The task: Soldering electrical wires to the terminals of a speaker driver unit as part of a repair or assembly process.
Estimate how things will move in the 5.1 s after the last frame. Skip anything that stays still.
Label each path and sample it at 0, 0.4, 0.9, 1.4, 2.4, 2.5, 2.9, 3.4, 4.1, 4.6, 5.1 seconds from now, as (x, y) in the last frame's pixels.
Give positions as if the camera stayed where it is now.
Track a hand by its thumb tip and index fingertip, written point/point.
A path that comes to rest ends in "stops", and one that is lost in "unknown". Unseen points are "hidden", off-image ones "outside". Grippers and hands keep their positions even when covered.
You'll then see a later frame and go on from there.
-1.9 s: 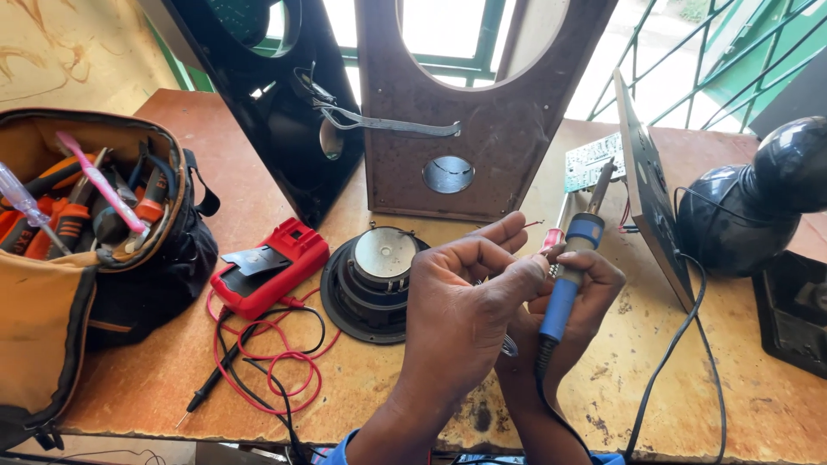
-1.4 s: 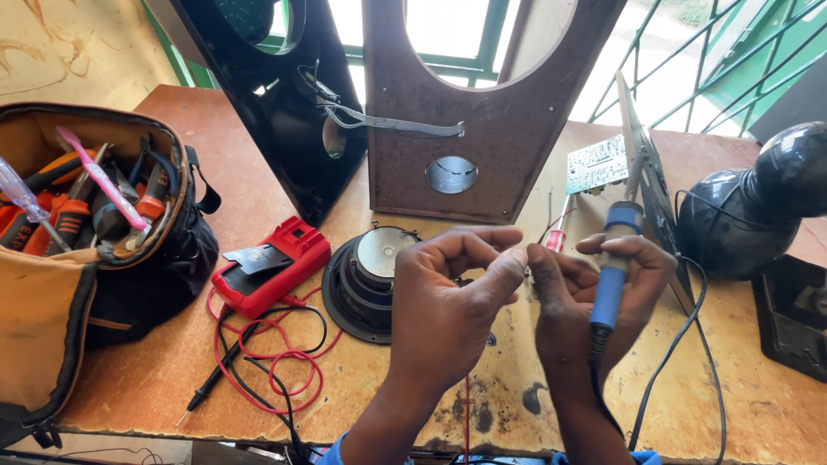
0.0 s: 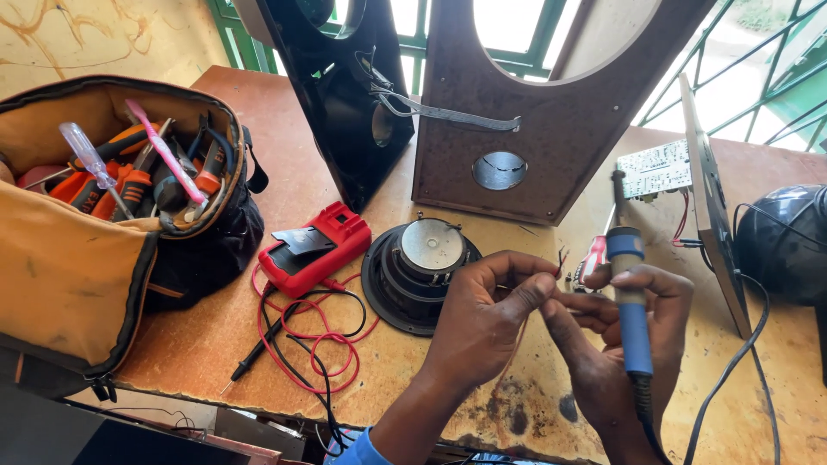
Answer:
blue soldering iron: (629, 278) (628, 271) (599, 277) (598, 283) (579, 222) (573, 221) (552, 216) (546, 214) (549, 212) (551, 212) (556, 212)
thin red and black speaker wire: (522, 329) (538, 282) (523, 298) (460, 301) stops
left hand: (549, 279)/(558, 277) (533, 291)/(537, 296) (517, 304)/(525, 306) (443, 312)/(451, 297) (451, 315)/(454, 322) (453, 315)/(453, 322) (449, 319)/(455, 315) (451, 318)/(453, 321) (450, 321)/(453, 323) (450, 320)/(453, 324) (449, 319)/(451, 329)
right hand: (548, 306)/(622, 282) (543, 291)/(622, 270) (524, 292)/(592, 269) (549, 291)/(582, 276) (553, 219)/(542, 247) (546, 219)/(541, 247) (527, 208)/(531, 245) (525, 200)/(523, 241) (530, 197)/(523, 228) (533, 197)/(524, 225) (540, 197)/(529, 226)

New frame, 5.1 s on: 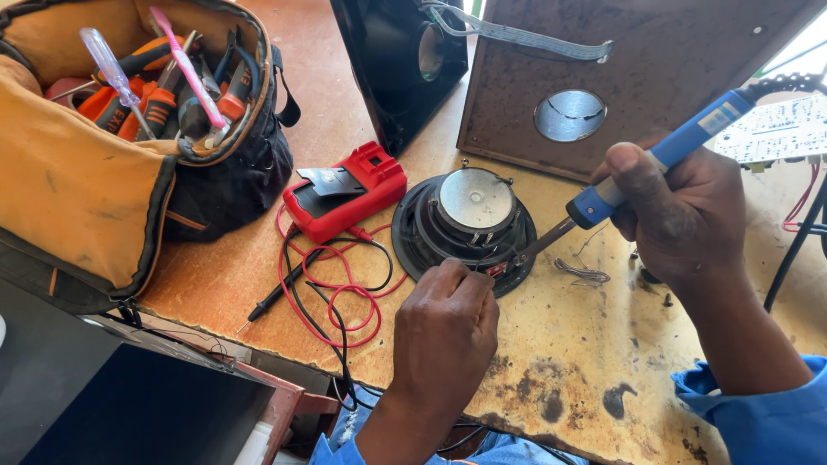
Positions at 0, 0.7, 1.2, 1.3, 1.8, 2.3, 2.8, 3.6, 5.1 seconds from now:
blue soldering iron: (638, 172) (638, 174) (629, 177) (628, 177) (639, 175) (640, 177) (638, 179) (654, 198) (674, 194)
right hand: (620, 150)/(597, 188) (623, 147)/(600, 188) (609, 156)/(591, 192) (609, 155)/(591, 191) (622, 151)/(601, 189) (622, 155)/(601, 192) (623, 156)/(600, 195) (638, 175)/(611, 202) (681, 161)/(638, 189)

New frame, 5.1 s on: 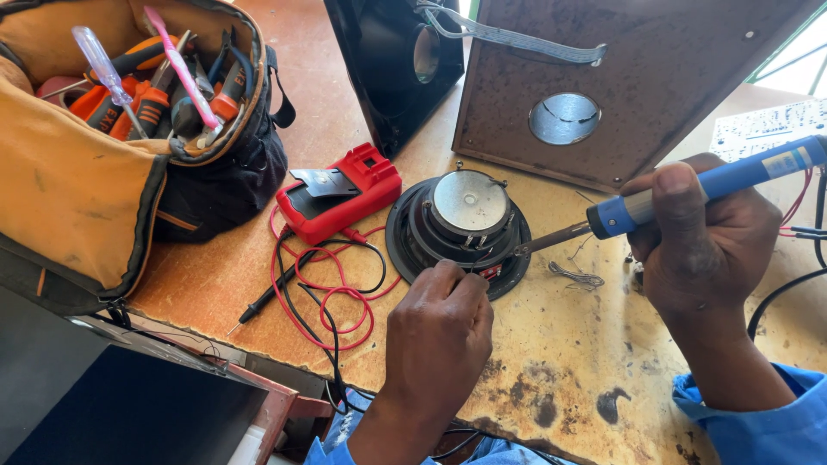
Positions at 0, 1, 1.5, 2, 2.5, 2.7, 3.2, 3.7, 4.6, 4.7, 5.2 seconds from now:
blue soldering iron: (667, 198) (643, 200) (641, 203) (650, 198) (647, 199) (638, 199) (629, 200) (635, 197) stops
left hand: (476, 292)/(477, 300) (494, 289)/(481, 303) (492, 290)/(486, 292) (489, 289)/(490, 285) (485, 291)/(484, 293) (483, 290)/(482, 296) (479, 290)/(481, 297) (475, 296)/(478, 300) (468, 303)/(476, 302) stops
right hand: (674, 164)/(631, 193) (645, 168)/(608, 201) (643, 167)/(608, 200) (651, 166)/(612, 197) (646, 162)/(610, 200) (635, 167)/(603, 200) (626, 167)/(593, 205) (634, 165)/(600, 201) (632, 160)/(601, 195) stops

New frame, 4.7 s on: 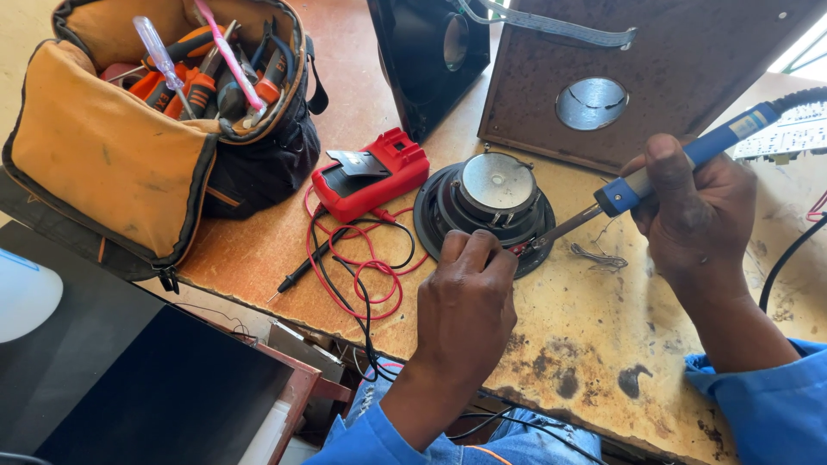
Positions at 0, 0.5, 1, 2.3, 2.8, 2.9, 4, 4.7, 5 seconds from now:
blue soldering iron: (658, 169) (660, 170) (668, 168) (681, 165) (696, 158) (694, 157) (681, 168) (664, 173) (668, 173)
right hand: (659, 137)/(626, 176) (662, 135)/(627, 176) (673, 132)/(633, 174) (688, 127)/(642, 170) (710, 120)/(660, 175) (705, 117)/(661, 165) (686, 129)/(644, 171) (666, 136)/(630, 175) (668, 137)/(630, 179)

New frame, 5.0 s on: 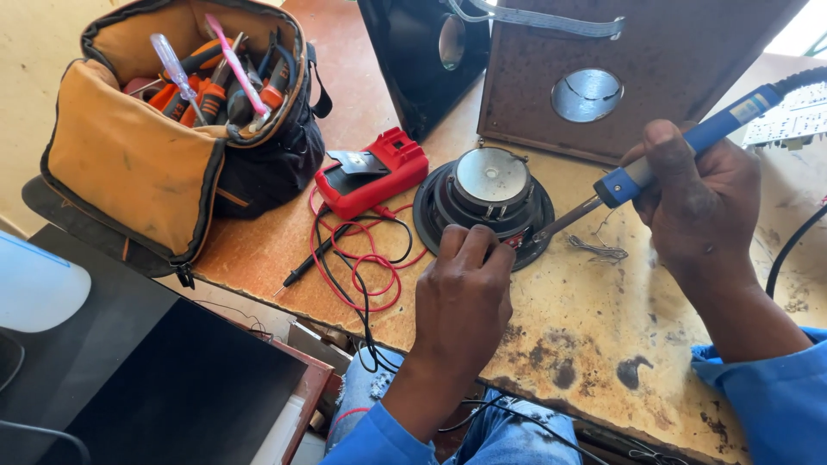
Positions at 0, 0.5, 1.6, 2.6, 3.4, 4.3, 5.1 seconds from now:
left hand: (490, 273)/(499, 271) (488, 270)/(498, 270) (490, 270)/(498, 271) (492, 268)/(498, 269) (503, 258)/(498, 268) (489, 273)/(495, 266) (512, 256)/(500, 263)
right hand: (656, 122)/(623, 167) (655, 124)/(621, 168) (667, 122)/(625, 166) (665, 121)/(622, 169) (666, 123)/(620, 169) (665, 124)/(621, 166) (674, 121)/(626, 164)

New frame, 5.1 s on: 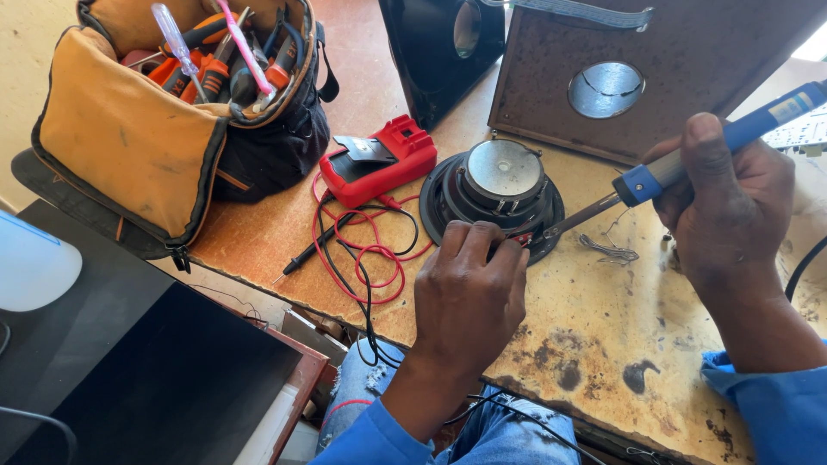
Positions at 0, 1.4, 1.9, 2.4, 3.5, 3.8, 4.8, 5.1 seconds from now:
blue soldering iron: (685, 158) (678, 161) (665, 165) (664, 165) (666, 165) (667, 164) (676, 163) (677, 159)
thin red and black speaker wire: (523, 240) (556, 337) (552, 337) (538, 337) (545, 338) (535, 336) (537, 345) (538, 350)
left hand: (523, 253)/(510, 259) (497, 271)/(501, 286) (503, 261)/(495, 281) (505, 268)/(502, 279) (507, 260)/(500, 271) (512, 247)/(513, 261) stops
right hand: (703, 119)/(646, 162) (694, 122)/(640, 164) (680, 127)/(629, 168) (678, 127)/(634, 165) (680, 125)/(633, 168) (684, 122)/(633, 167) (703, 121)/(638, 164) (707, 115)/(645, 160)

